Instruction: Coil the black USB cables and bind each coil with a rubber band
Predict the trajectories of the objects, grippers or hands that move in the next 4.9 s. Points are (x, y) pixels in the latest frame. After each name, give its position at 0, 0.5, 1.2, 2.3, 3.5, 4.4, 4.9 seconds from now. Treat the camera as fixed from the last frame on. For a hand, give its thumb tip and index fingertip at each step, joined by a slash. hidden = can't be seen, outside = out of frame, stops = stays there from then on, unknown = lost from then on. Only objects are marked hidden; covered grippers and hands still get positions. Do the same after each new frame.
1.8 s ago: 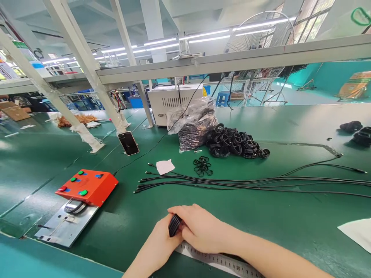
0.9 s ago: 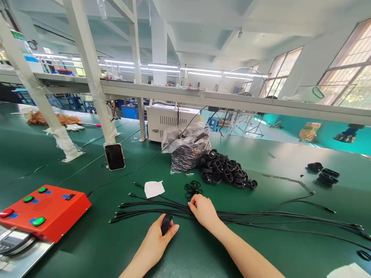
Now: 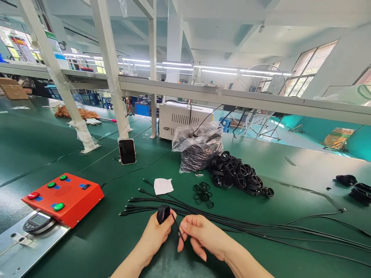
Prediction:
black USB cable: (163, 214) (180, 235) (174, 227) (182, 223) (177, 224) (176, 237) (175, 228)
black rubber band: (178, 228) (177, 236) hidden (182, 219) hidden (178, 231) (175, 223)
left hand: (178, 211)/(176, 219) (179, 240)/(185, 219) (178, 240)/(181, 215) (177, 227)/(185, 209) (186, 237)/(183, 210) (174, 244)/(181, 214) (176, 233)/(180, 207)
right hand: (179, 224)/(181, 236) (182, 245)/(179, 223) (173, 246)/(171, 250) (187, 209)/(183, 207) (184, 226)/(183, 227) (184, 221)/(188, 227) (181, 220)/(183, 218)

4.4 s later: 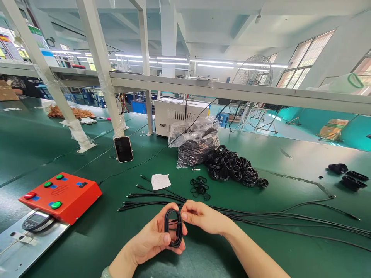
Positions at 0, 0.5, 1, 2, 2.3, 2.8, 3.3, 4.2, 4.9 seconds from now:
black USB cable: (173, 228) (172, 220) (171, 228) (177, 216) (174, 214) (170, 214) (173, 217) (182, 242) (179, 274)
black rubber band: (174, 222) (172, 215) (173, 222) hidden hidden (171, 212) hidden hidden (180, 274)
left hand: (171, 235)/(177, 207) (173, 224)/(177, 200) (166, 235)/(175, 207) (184, 227)/(181, 198) (179, 226)/(177, 201) (172, 219)/(173, 196) (174, 218)/(178, 199) (180, 263)/(183, 230) (166, 276)/(168, 270)
right hand: (181, 213)/(185, 219) (178, 212)/(179, 211) (182, 220)/(187, 225) (180, 205)/(185, 218) (182, 217)/(187, 225) (182, 206)/(181, 203) (176, 224)/(174, 225) (190, 256)/(185, 229) (195, 277)/(196, 266)

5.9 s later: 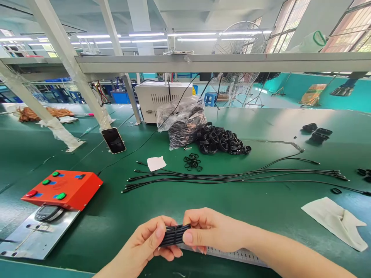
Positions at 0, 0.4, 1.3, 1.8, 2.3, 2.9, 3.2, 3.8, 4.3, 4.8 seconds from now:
black USB cable: (174, 235) (173, 223) (180, 213) (178, 213) (182, 212) (181, 212) (181, 213) (180, 209) (175, 208) (181, 214)
black rubber band: (174, 235) hidden hidden (181, 211) hidden hidden hidden hidden hidden hidden
left hand: (165, 223)/(178, 228) (166, 215)/(166, 227) (182, 221)/(175, 192) (186, 223)/(174, 198) (192, 223)/(180, 196) (188, 221)/(181, 197) (188, 221)/(179, 198) (189, 212)/(183, 193) (184, 216)/(176, 194) (189, 223)/(185, 201)
right hand: (185, 238)/(192, 238) (181, 218)/(194, 228) (187, 212)/(186, 219) (189, 207)/(189, 209) (184, 216)/(192, 213) (184, 215)/(193, 215) (181, 209)/(193, 213) (186, 213)/(192, 213) (186, 198)/(185, 201) (180, 239)/(169, 202)

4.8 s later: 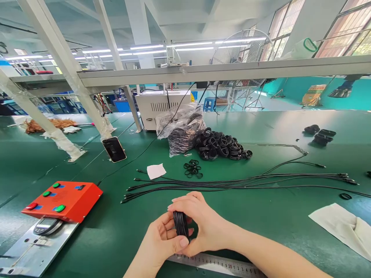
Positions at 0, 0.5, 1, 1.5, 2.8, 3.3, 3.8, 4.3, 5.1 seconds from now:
black USB cable: (181, 225) (180, 229) (178, 220) (174, 225) (176, 236) (171, 228) (176, 226) (177, 228) (191, 183)
left hand: (188, 235)/(185, 211) (183, 235)/(185, 216) (179, 228)/(174, 202) (181, 232)/(174, 201) (182, 253)/(178, 217) (168, 226)/(172, 204) (185, 237)/(176, 204) (188, 237)/(178, 209) (176, 228)/(167, 201)
right hand: (180, 254)/(168, 212) (179, 267)/(168, 207) (186, 239)/(171, 194) (188, 228)/(177, 210) (183, 210)/(186, 218) (189, 208)/(189, 211) (186, 213)/(187, 219) (182, 230)/(188, 227) (195, 186)/(198, 189)

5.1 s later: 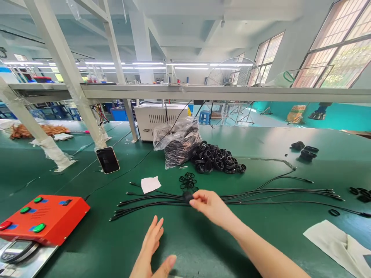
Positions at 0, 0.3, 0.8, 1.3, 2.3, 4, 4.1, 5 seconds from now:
black USB cable: (188, 198) (218, 168) hidden hidden hidden hidden hidden hidden
black USB cable: hidden hidden (197, 204) (191, 214) (152, 264) (147, 265) (142, 260) outside
right hand: (192, 202)/(195, 205) (216, 176)/(215, 176) (194, 203)/(194, 208) (178, 224)/(176, 223) (168, 234)/(173, 245) (162, 238)/(152, 243) unknown

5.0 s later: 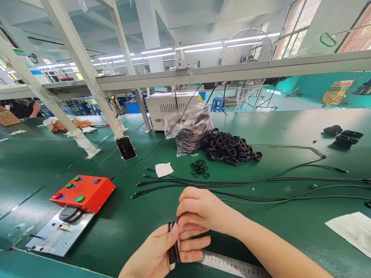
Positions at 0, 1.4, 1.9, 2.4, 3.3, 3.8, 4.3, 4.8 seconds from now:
black USB cable: (173, 243) (158, 236) (165, 238) (146, 232) (169, 242) (150, 221) (156, 222) (169, 233)
left hand: (180, 220)/(198, 223) (163, 210)/(173, 199) (172, 218)/(180, 208) (144, 208)/(155, 195) (173, 217)/(182, 223) (140, 207)/(150, 193) (156, 207)/(158, 193) (175, 222)/(181, 209)
right hand: (179, 212)/(179, 215) (180, 221)/(174, 230) (184, 242)/(187, 245) (178, 217)/(175, 218) (180, 209)/(178, 211) (206, 232)/(194, 227) (216, 250)/(209, 259) (189, 215)/(198, 225)

